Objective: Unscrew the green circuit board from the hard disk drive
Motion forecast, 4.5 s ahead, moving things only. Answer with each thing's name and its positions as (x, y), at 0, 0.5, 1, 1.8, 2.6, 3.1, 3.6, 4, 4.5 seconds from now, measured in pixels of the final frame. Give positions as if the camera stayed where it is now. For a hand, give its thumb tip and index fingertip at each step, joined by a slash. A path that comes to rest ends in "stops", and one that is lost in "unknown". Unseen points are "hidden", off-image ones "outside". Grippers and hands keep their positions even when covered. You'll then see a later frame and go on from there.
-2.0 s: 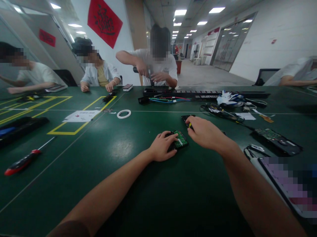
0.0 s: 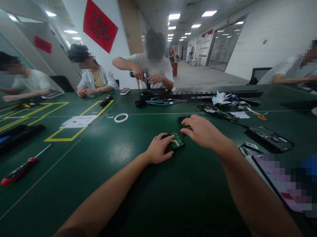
right hand: (183, 129)/(183, 126) (186, 126)/(183, 123) (186, 127)/(184, 124) (189, 126)/(185, 125) (190, 126)/(187, 124) (187, 126)/(186, 126) (188, 125)/(186, 124) stops

